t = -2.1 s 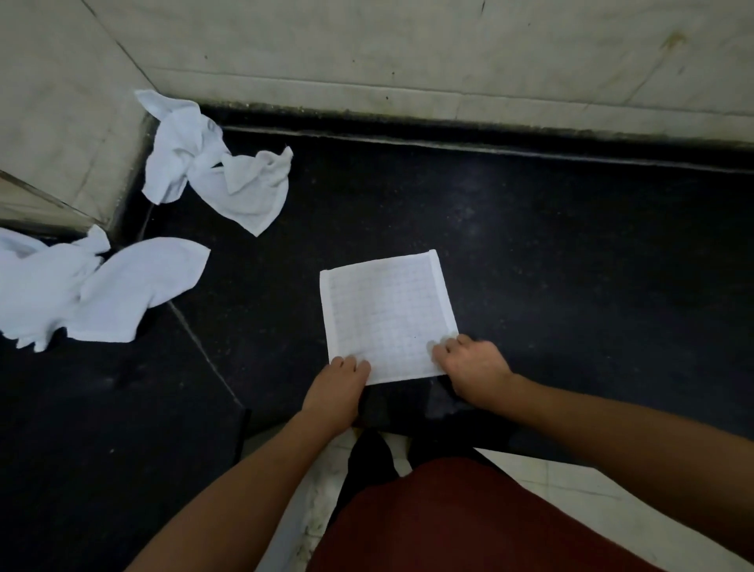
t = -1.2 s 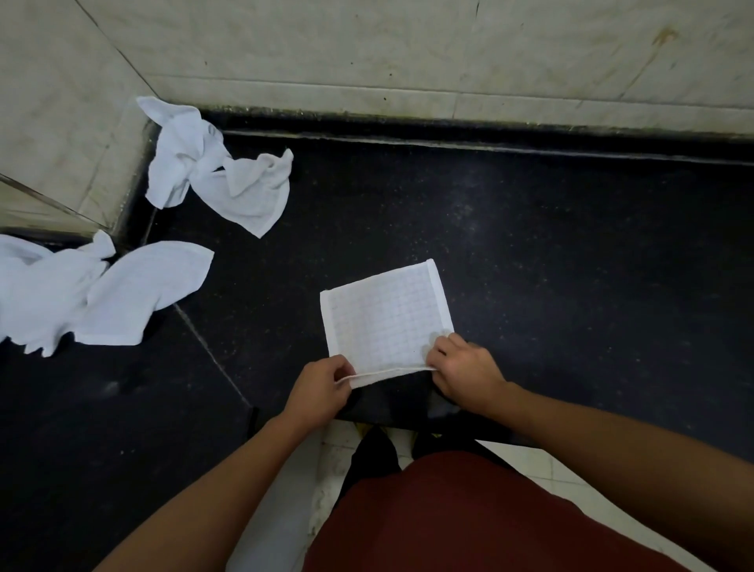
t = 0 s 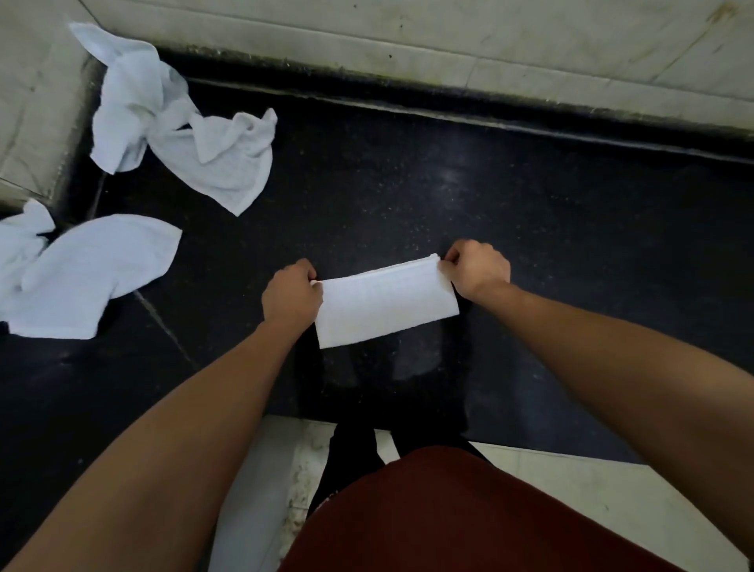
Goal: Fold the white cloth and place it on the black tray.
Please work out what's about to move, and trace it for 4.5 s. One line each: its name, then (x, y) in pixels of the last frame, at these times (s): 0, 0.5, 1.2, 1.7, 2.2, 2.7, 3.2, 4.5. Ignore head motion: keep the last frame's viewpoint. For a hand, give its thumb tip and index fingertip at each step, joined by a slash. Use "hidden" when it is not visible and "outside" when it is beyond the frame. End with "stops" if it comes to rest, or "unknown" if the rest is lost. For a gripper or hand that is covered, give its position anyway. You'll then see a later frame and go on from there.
white square cloth: (384, 302) (379, 302) (381, 308) (334, 320) (330, 323) (348, 312) (347, 317) outside
left hand: (315, 283)/(311, 277) (327, 342)/(318, 345) (328, 343)/(325, 302) (259, 365)/(258, 346) (268, 349)/(268, 334) (312, 339)/(323, 312) (322, 302)/(322, 258) outside
right hand: (446, 258)/(448, 261) (428, 313)/(429, 310) (432, 291)/(441, 287) (335, 311)/(340, 307) (317, 305)/(333, 301) (368, 284)/(370, 283) (363, 292)/(358, 289) outside

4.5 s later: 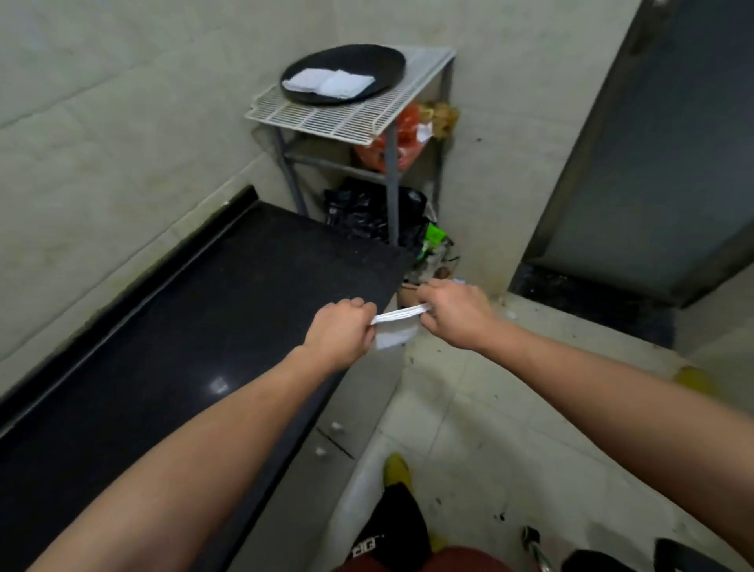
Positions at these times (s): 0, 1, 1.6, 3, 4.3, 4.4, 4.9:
white square cloth: (398, 324) (457, 70) (353, 43) (309, 75) hidden hidden hidden
left hand: (374, 322)/(367, 319) (443, 70)/(439, 76) (333, 38)/(332, 33) (297, 78)/(290, 80) outside outside outside
right hand: (421, 309)/(419, 302) (469, 52)/(471, 52) (351, 19)/(352, 25) (314, 59)/(305, 60) (293, 440)/(272, 445) (283, 520)/(262, 523) outside

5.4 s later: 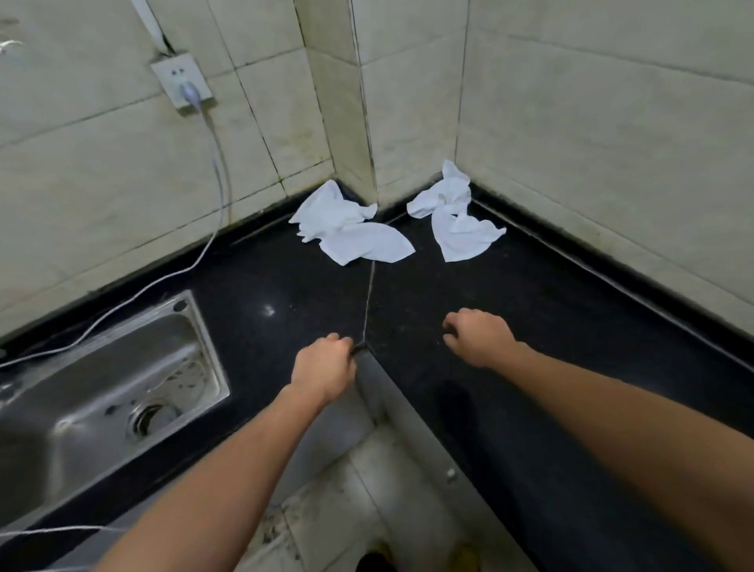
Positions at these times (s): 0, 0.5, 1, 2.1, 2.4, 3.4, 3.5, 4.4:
white square cloth: (366, 242) (366, 242) (364, 244) (396, 310) (399, 314) (399, 308) (396, 305) (400, 312)
left hand: (352, 355)/(348, 352) (337, 276)/(334, 279) (345, 258)/(341, 262) (360, 338)/(359, 328) (361, 324)/(362, 313) (371, 325)/(377, 315) (370, 330)/(375, 328) (358, 340)/(361, 340)
right hand: (444, 331)/(446, 325) (409, 261)/(413, 262) (402, 249)/(410, 247) (436, 343)/(433, 343) (438, 293)/(442, 288) (432, 306)/(434, 305) (425, 335)/(425, 329) (432, 343)/(438, 348)

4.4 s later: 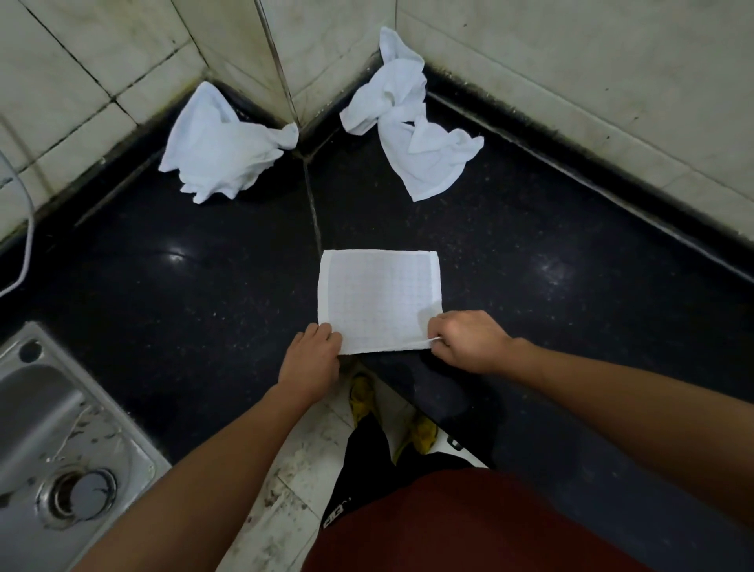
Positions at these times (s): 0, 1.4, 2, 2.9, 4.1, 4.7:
white square cloth: (379, 301) (375, 268) (378, 273) (337, 273) (344, 272) (372, 286)
left hand: (331, 352)/(335, 348) (334, 299)/(334, 302) (323, 294)/(329, 255) (269, 294)/(267, 272) (326, 292)/(335, 269) (350, 266)/(352, 267)
right hand: (434, 340)/(441, 343) (405, 299)/(407, 299) (427, 279)/(447, 271) (329, 278)/(336, 269) (361, 260)/(377, 264) (395, 280)/(392, 276)

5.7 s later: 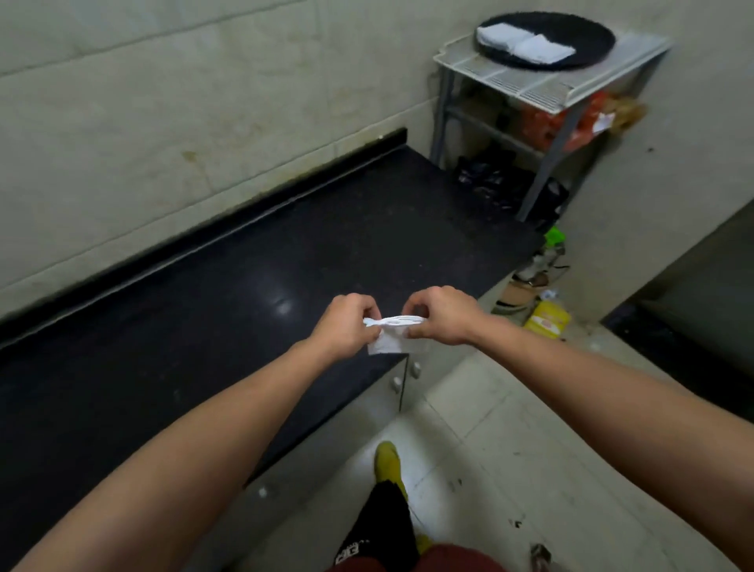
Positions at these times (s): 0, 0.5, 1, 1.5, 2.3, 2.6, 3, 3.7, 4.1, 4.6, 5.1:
white square cloth: (395, 334) (498, 222) (591, 113) (612, 34) (546, 53) (546, 54) (542, 52) (542, 52) hidden hidden hidden
left hand: (373, 331)/(377, 328) (477, 206)/(482, 206) (575, 99)/(576, 99) (592, 22)/(591, 22) (528, 39)/(520, 35) (547, 54)/(534, 53) (542, 45)/(534, 41) (511, 211)/(500, 219) (444, 436)/(427, 446) outside outside
right hand: (403, 330)/(404, 319) (518, 211)/(521, 214) (617, 99)/(623, 106) (625, 3)/(623, 11) (549, 30)/(548, 28) (549, 41)/(539, 41) (566, 19)/(556, 14) (510, 154)/(489, 156) (421, 328)/(400, 329) (248, 429)/(230, 426) (82, 437)/(78, 434)

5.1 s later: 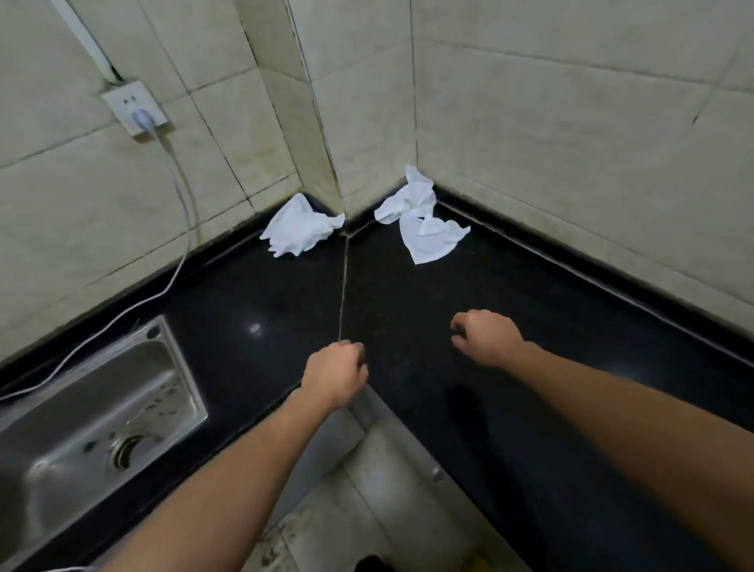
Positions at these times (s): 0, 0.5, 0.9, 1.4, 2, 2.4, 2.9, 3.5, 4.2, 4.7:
white square cloth: (431, 237) (431, 237) (434, 236) (419, 248) (413, 326) (419, 336) (417, 328) (418, 324) (417, 323) (411, 332)
left hand: (365, 360)/(361, 357) (353, 274)/(351, 275) (341, 270)/(340, 273) (371, 259)/(374, 257) (378, 328)/(380, 333) (383, 311)/(394, 306) (378, 290)/(380, 292) (381, 331)/(384, 330) (356, 358)/(365, 350) (367, 359)/(376, 353)
right hand: (453, 334)/(453, 327) (422, 272)/(425, 271) (407, 255)/(416, 250) (414, 264)/(417, 268) (432, 355)/(430, 358) (452, 303)/(452, 290) (447, 294)/(454, 291) (455, 319)/(467, 317) (457, 334)/(464, 337) (442, 361)/(446, 359)

